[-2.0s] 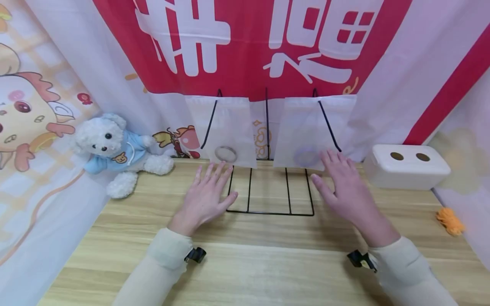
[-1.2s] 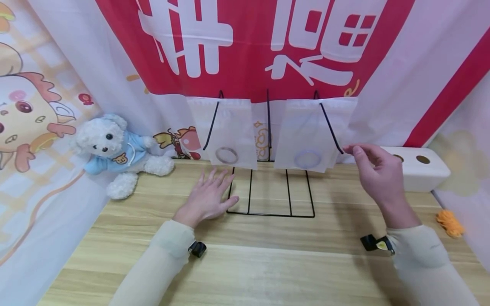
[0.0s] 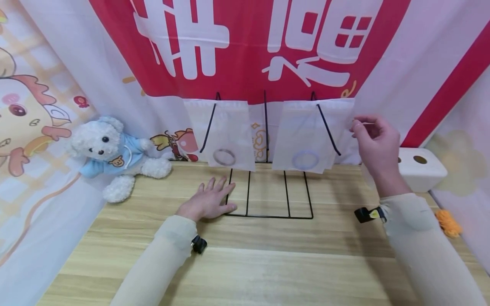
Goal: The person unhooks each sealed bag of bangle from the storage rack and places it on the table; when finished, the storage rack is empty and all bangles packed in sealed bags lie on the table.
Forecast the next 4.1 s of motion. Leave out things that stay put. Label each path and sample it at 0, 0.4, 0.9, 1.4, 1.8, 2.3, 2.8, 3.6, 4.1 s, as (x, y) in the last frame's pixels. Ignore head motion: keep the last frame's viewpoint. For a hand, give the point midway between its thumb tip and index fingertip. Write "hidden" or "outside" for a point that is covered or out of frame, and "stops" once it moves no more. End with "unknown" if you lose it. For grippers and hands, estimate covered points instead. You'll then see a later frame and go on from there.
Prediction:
sealed bag with lavender bangle: (311, 136) (311, 136) (310, 136) (311, 137) (313, 136) (315, 138) (316, 141) (320, 151) (323, 162)
right hand: (350, 119) (349, 110) (347, 111) (347, 111) (347, 110) (348, 111) (351, 113) (357, 121) (363, 131)

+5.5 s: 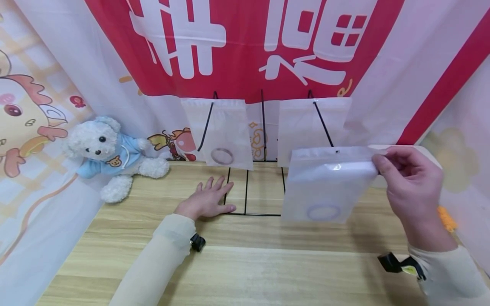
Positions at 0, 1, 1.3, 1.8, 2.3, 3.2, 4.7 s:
sealed bag with lavender bangle: (328, 184) (387, 220) (398, 227) (404, 233) (393, 246) (391, 252) (384, 253)
right hand: (373, 153) (442, 191) (455, 202) (446, 201) (410, 195) (406, 207) (377, 157)

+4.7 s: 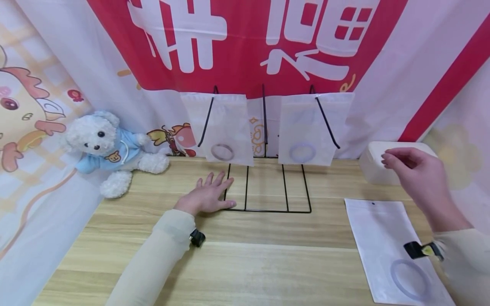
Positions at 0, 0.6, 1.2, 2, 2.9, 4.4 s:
sealed bag with lavender bangle: (313, 129) (313, 129) (313, 129) (313, 131) (313, 135) (319, 155)
right hand: (379, 155) (356, 123) (346, 104) (345, 101) (348, 101) (360, 123)

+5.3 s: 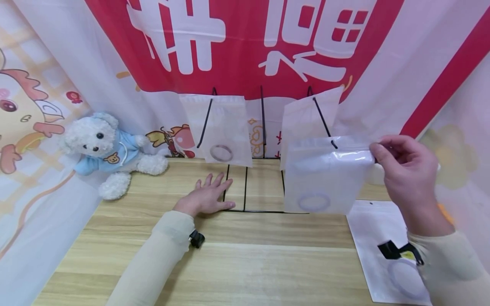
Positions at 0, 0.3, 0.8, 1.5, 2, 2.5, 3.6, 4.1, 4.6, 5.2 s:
sealed bag with lavender bangle: (325, 174) (330, 179) (332, 192) (332, 227) (325, 228) (325, 238) (322, 243) stops
right hand: (369, 143) (375, 149) (378, 162) (368, 195) (350, 186) (342, 193) (337, 203) (336, 199) (335, 198) (341, 179)

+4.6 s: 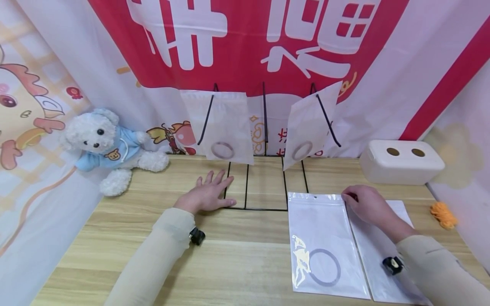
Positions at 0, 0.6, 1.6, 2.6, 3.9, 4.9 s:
sealed bag with brownish-purple bangle: (310, 125) (310, 125) (310, 125) (310, 125) (312, 130) (317, 139)
right hand: (338, 197) (343, 177) (348, 116) (342, 90) (346, 95) (354, 104)

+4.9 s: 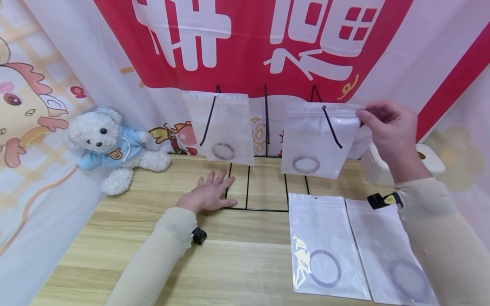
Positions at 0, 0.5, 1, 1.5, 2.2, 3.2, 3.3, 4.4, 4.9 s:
sealed bag with brownish-purple bangle: (318, 140) (322, 150) (323, 159) (326, 169) (332, 183) (299, 208) (291, 213) (261, 229) (259, 234)
right hand: (355, 106) (361, 116) (366, 126) (372, 139) (383, 153) (347, 184) (336, 192) (285, 184) (282, 189)

